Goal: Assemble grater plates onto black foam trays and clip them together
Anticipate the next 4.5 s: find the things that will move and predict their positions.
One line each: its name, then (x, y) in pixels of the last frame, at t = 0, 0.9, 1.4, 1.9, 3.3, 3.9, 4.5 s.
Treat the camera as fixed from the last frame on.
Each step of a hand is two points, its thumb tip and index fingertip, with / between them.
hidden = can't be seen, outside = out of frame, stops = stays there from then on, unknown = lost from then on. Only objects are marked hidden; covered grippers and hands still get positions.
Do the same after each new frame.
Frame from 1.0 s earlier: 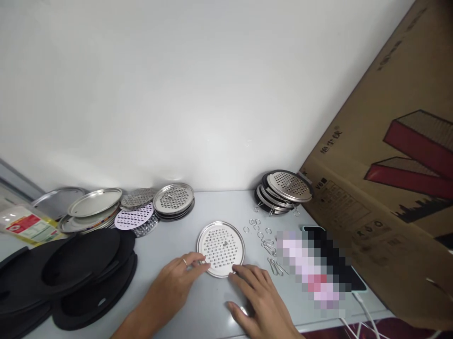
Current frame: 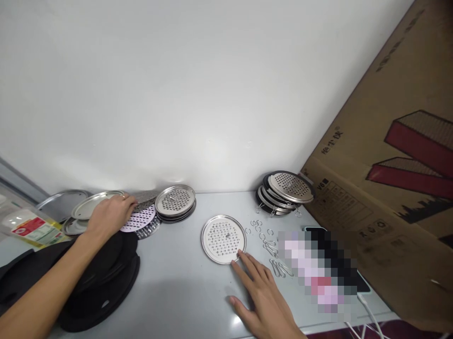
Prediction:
rimmed steel grater plate: (224, 238) (226, 216) stops
flat perforated steel disc: (143, 197) (211, 280) (226, 275) (226, 270) (210, 277) (210, 274) (210, 273)
plain steel plate: (96, 202) (96, 202) (101, 204) (96, 196) (208, 279) (208, 275) (210, 273)
left hand: (136, 203)/(136, 206) (180, 292)/(195, 296) (101, 207)/(99, 204) (99, 201)/(91, 202) (188, 301)/(189, 280) (188, 301)/(191, 283) (188, 302)/(193, 287)
right hand: (235, 296)/(230, 261) (229, 261)/(225, 255) (242, 268)/(237, 258) (241, 267)/(237, 255) (218, 289)/(222, 251) (215, 293)/(218, 254) (217, 290)/(216, 266)

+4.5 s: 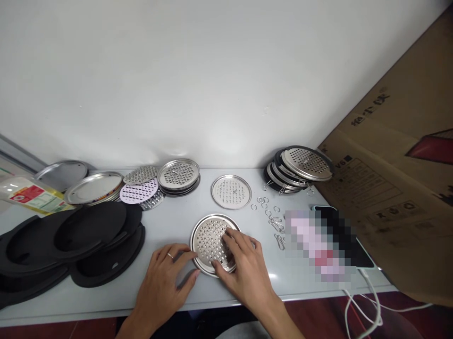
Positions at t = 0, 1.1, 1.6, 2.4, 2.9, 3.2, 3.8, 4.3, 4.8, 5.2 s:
flat perforated steel disc: (214, 244) (215, 241) (215, 242) (221, 243) (222, 240) stops
plain steel plate: (215, 245) (217, 240) (216, 239) (223, 243) (227, 239) stops
left hand: (193, 268)/(197, 255) (195, 266)/(197, 244) (198, 269)/(200, 246) (227, 260)/(228, 229) (227, 257)/(227, 223) (226, 255)/(227, 221) (226, 255)/(228, 217) (226, 254)/(231, 220) (227, 254)/(230, 219) (231, 249)/(231, 222)
right hand: (221, 258)/(221, 237) (219, 260)/(220, 232) (219, 261)/(223, 230) (236, 277)/(232, 263) (237, 278)/(233, 263) (236, 279)/(233, 265) (237, 278)/(234, 265) (237, 277)/(234, 264) (237, 276)/(234, 263) (236, 275)/(231, 259)

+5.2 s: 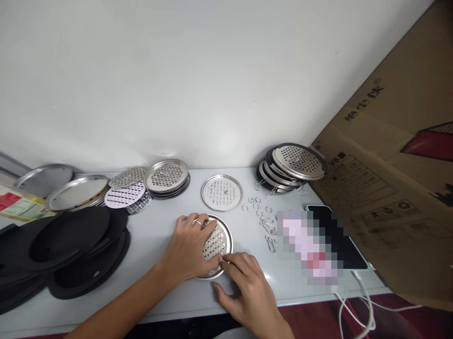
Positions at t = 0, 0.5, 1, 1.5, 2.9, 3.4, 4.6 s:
rimmed steel grater plate: (222, 192) (222, 192) (222, 192) (222, 192) (210, 255) (207, 251) (208, 250)
left hand: (218, 253)/(219, 225) (214, 262)/(213, 232) (217, 263)/(214, 234) (221, 249)/(217, 229) (188, 240)/(186, 238) (188, 232)/(190, 227) (192, 228)/(187, 231)
right hand: (222, 281)/(216, 265) (218, 282)/(218, 263) (216, 282)/(218, 266) (218, 281)/(220, 267) (225, 254)/(231, 231) (221, 245)/(224, 228) (212, 288)/(216, 232)

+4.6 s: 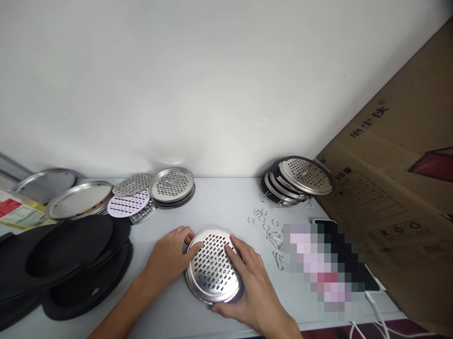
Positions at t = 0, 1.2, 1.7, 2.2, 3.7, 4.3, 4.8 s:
rimmed steel grater plate: (214, 265) (215, 257) (215, 262) (238, 252) (214, 285) (214, 294) (215, 238)
black foam tray: (70, 246) (70, 246) (117, 262) (160, 278) (203, 287) (205, 297) (207, 273)
left hand: (198, 241)/(193, 244) (195, 258)/(191, 230) unknown
right hand: (219, 308)/(223, 246) (221, 282)/(231, 237) (222, 273)/(236, 246) (251, 245)/(251, 234) (215, 274)/(227, 243) (226, 288)/(231, 251) (232, 280)/(230, 269)

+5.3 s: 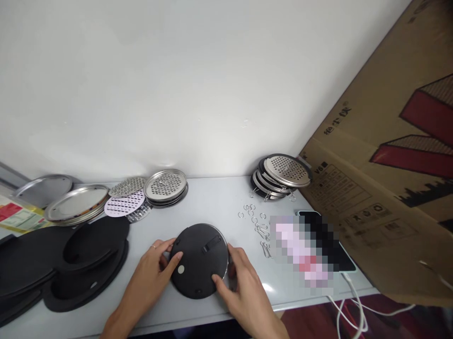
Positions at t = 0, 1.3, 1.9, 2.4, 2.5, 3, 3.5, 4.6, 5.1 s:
small metal ring: (241, 215) (242, 214) (243, 218) (233, 225) (225, 231) (210, 254) (207, 263) stops
small metal clip: (265, 250) (265, 250) (255, 238) (252, 238) (255, 237) (219, 250) (208, 258) (206, 263) (205, 269)
left hand: (180, 250)/(179, 240) (242, 217)/(243, 212) (244, 226)/(244, 216) (230, 227)/(230, 234) (223, 231)/(222, 239) (210, 253)/(209, 265) (204, 262)/(203, 274) (201, 259)/(198, 263) (201, 260)/(200, 268)
right hand: (221, 272)/(220, 246) (263, 248)/(255, 241) (261, 239)/(257, 240) (259, 239)/(259, 242) (260, 237)/(259, 242) (223, 249)/(220, 256) (212, 256)/(211, 262) (208, 263)/(209, 271) (206, 271)/(205, 273)

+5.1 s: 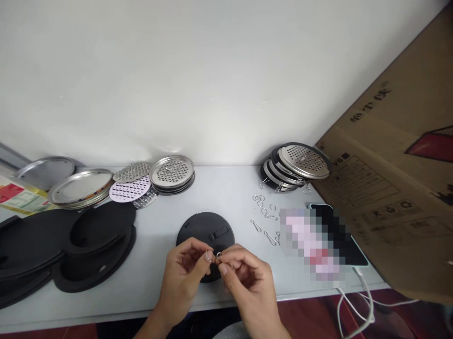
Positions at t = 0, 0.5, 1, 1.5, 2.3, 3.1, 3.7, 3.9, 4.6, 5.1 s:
small metal ring: (218, 255) (217, 259) (219, 264) (220, 282) (222, 282) (227, 290) (226, 277) (225, 276) stops
small metal clip: (220, 261) (217, 265) (220, 267) (222, 286) (224, 282) (231, 290) (228, 277) (226, 272) stops
left hand: (213, 250)/(212, 258) (217, 256)/(215, 272) (209, 263)/(218, 262) (219, 285)/(216, 297) (219, 283)/(215, 295) (226, 286)/(217, 299) (218, 271)/(224, 277) (223, 277)/(220, 278) (216, 274)/(219, 287) (213, 278)/(217, 291)
right hand: (220, 262)/(219, 264) (220, 274)/(210, 260) (225, 271)/(219, 277) (227, 280)/(220, 286) (225, 276)/(223, 282) (232, 285)/(228, 291) (227, 271)/(225, 275) (228, 270)/(224, 272) stops

